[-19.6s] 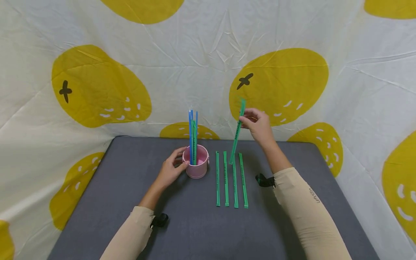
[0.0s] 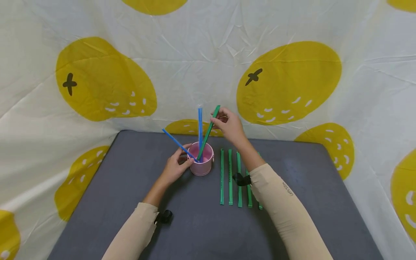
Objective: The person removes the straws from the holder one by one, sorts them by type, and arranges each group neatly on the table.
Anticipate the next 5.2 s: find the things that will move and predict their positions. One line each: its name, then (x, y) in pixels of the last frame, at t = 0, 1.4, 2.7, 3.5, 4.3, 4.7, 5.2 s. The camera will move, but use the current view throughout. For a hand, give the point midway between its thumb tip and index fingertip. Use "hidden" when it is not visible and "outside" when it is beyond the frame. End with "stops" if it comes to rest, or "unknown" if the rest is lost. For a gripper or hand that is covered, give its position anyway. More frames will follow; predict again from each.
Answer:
green wrapped straw: (209, 132) (270, 145) (278, 173) (274, 188) (272, 189) (270, 195) (270, 195)
right hand: (215, 117) (271, 122) (279, 151) (274, 163) (274, 163) (272, 156) (257, 153)

